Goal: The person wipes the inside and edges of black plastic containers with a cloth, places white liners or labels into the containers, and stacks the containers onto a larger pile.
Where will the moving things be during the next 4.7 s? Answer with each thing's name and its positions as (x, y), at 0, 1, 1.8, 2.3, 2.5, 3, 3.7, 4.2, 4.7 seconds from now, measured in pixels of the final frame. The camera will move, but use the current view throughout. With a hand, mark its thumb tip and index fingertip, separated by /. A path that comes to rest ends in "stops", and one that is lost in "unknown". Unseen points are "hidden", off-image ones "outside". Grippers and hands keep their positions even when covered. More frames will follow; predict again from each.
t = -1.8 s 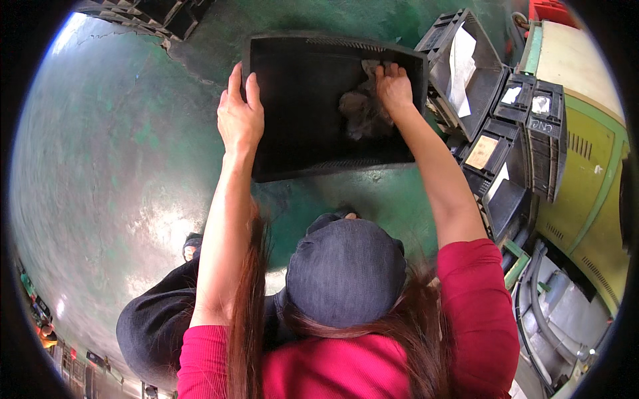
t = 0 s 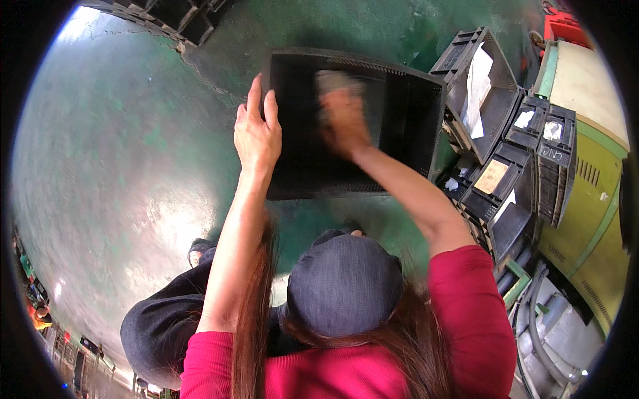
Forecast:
black plastic container: (354, 125) (350, 119) (351, 123) (354, 126) (354, 130) (355, 126) (427, 186) stops
gray wiping cloth: (337, 100) (258, 77) (275, 33) (434, 84) (430, 149) (312, 179) (327, 162) (175, 257) (166, 246)
white paper sheet with printed pictures: (477, 90) (477, 90) (477, 90) (477, 90) (477, 90) (477, 90) (497, 105) (506, 280) (382, 143)
left hand: (274, 94)/(259, 76) (245, 93)/(275, 89) (278, 99)/(258, 82) (273, 98)/(254, 75) (271, 95)/(252, 74) (275, 87)/(254, 67) (381, 140)/(350, 121) (175, 228)/(177, 174) (164, 216)/(171, 181)
right hand: (322, 126)/(324, 100) (259, 83)/(259, 70) (269, 45)/(280, 35) (431, 103)/(431, 83) (420, 171)/(422, 151) (277, 192)/(271, 179) (459, 98)/(460, 97) (457, 175)/(446, 171) (368, 92)/(364, 85)

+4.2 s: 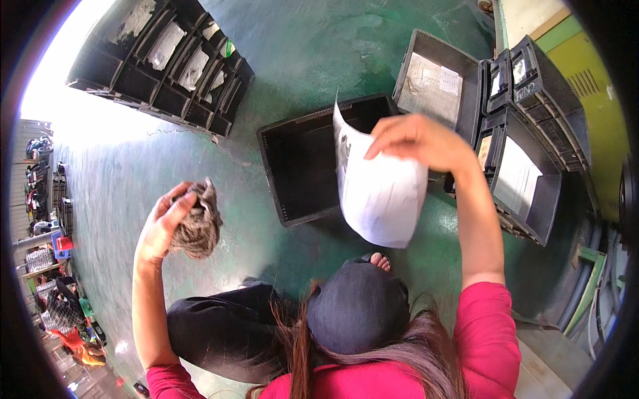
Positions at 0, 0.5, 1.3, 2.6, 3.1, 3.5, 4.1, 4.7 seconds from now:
black plastic container: (321, 162) (321, 162) (331, 159) (174, 170) stops
gray wiping cloth: (197, 221) (195, 221) (193, 215) (181, 215) (189, 203) (204, 193) (312, 233) (229, 246)
white paper sheet with printed pictures: (377, 185) (334, 159) (177, 170) stops
black plastic container with tan label: (516, 178) (516, 178) (516, 178) (516, 178) (524, 174) (526, 178) (474, 176) (297, 168)
left hand: (194, 196)/(203, 188) (193, 198)/(202, 194) (193, 195)/(201, 190) (182, 200)/(187, 190) (191, 187)/(194, 175) (205, 174)/(216, 152) (340, 229)/(334, 223) (242, 232)/(244, 234)
right hand: (391, 155)/(372, 155) (342, 135)/(339, 131) (408, 149)/(421, 139) (450, 144)/(468, 125) (505, 188)/(514, 185) (505, 185)/(517, 184) (481, 238)/(491, 226) (320, 240)/(315, 229)

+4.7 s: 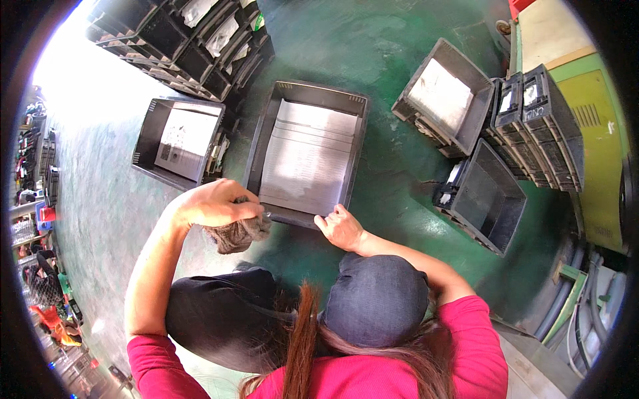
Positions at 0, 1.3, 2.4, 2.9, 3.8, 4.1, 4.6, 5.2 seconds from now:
gray wiping cloth: (240, 227) (266, 218) (215, 223) (215, 220) (206, 212) (203, 199) (179, 187) (166, 215)
black plastic container with tan label: (307, 155) (331, 176) (353, 175) (353, 175) (353, 175) (356, 177) (336, 125) (342, 123)
white paper sheet with printed lines: (308, 158) (308, 158) (352, 177) (362, 191) (470, 105) (471, 115) stops
left hand: (258, 212)/(257, 216) (300, 185)/(306, 163) (238, 184)/(243, 174) (232, 180)/(238, 169) (223, 170)/(231, 160) (213, 154)/(221, 143) (165, 138)/(187, 141) (152, 175)/(173, 166)
right hand: (323, 229)/(319, 217) (403, 163)/(393, 145) (329, 149)/(327, 143) (357, 208)/(345, 193) (489, 117)/(501, 103) (384, 231)/(389, 216) (401, 136)/(384, 146) (411, 137)/(392, 147)

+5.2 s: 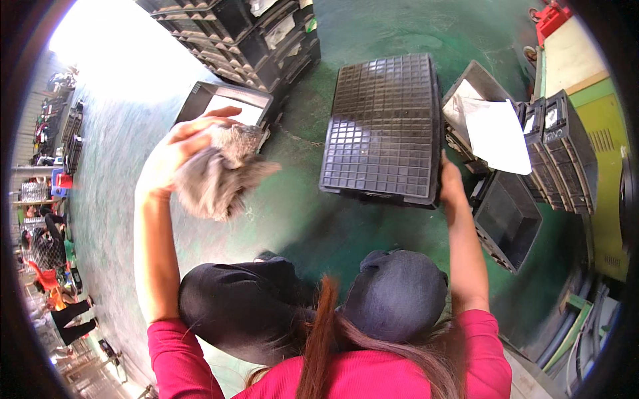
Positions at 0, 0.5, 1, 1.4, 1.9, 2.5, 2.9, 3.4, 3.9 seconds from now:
gray wiping cloth: (222, 174) (185, 52) (352, 94) (374, 161) (349, 144) (352, 141) (409, 161) (343, 198) (359, 170)
black plastic container with tan label: (382, 130) (370, 126) (370, 163) (363, 162) (374, 164) (374, 160) (378, 162) stops
left hand: (217, 133)/(236, 131) (104, 3)/outside outside (309, 128)/(286, 116) (316, 145)/(305, 131) (319, 143)/(307, 126) (323, 141)/(309, 125) stops
right hand: (444, 149)/(425, 157) (404, 161)/(417, 143) (391, 214)/(393, 206) (400, 185)/(401, 168) (358, 165)/(344, 154) (350, 148)/(349, 143) (428, 183)/(421, 173) (338, 203)/(329, 199) (348, 184)/(346, 178)

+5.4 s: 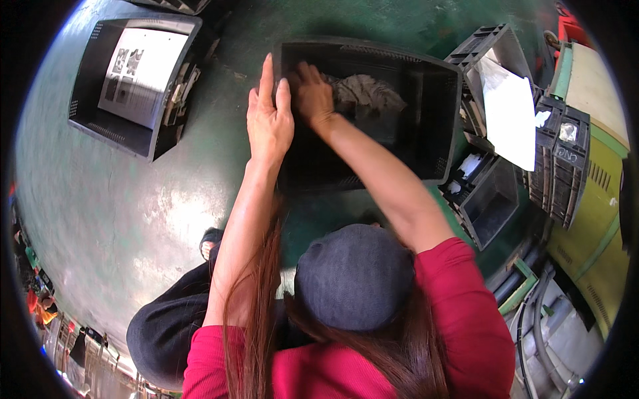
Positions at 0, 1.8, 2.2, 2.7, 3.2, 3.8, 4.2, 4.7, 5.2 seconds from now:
gray wiping cloth: (357, 96) (395, 114) (397, 115) (391, 145) (311, 136) (333, 116) (265, 111) (280, 40) (444, 72)
black plastic container with tan label: (367, 114) (371, 113) (368, 113) (368, 117) (358, 111) (368, 93) (361, 91) (366, 102) (364, 104)
left hand: (283, 86)/(267, 58) (285, 74)/(269, 47) (285, 73)/(270, 47) (287, 74)/(274, 48) (282, 75)/(264, 51) (261, 77)/(257, 63) (264, 74)/(273, 60) (293, 90)/(268, 71) (288, 87)/(249, 85)
right hand: (290, 90)/(288, 77) (407, 86)/(410, 80) (415, 96)/(418, 94) (401, 162)/(404, 160) (317, 131)/(317, 131) (339, 117)/(333, 96) (266, 99)/(271, 85) (287, 35)/(297, 29) (448, 67)/(453, 64)

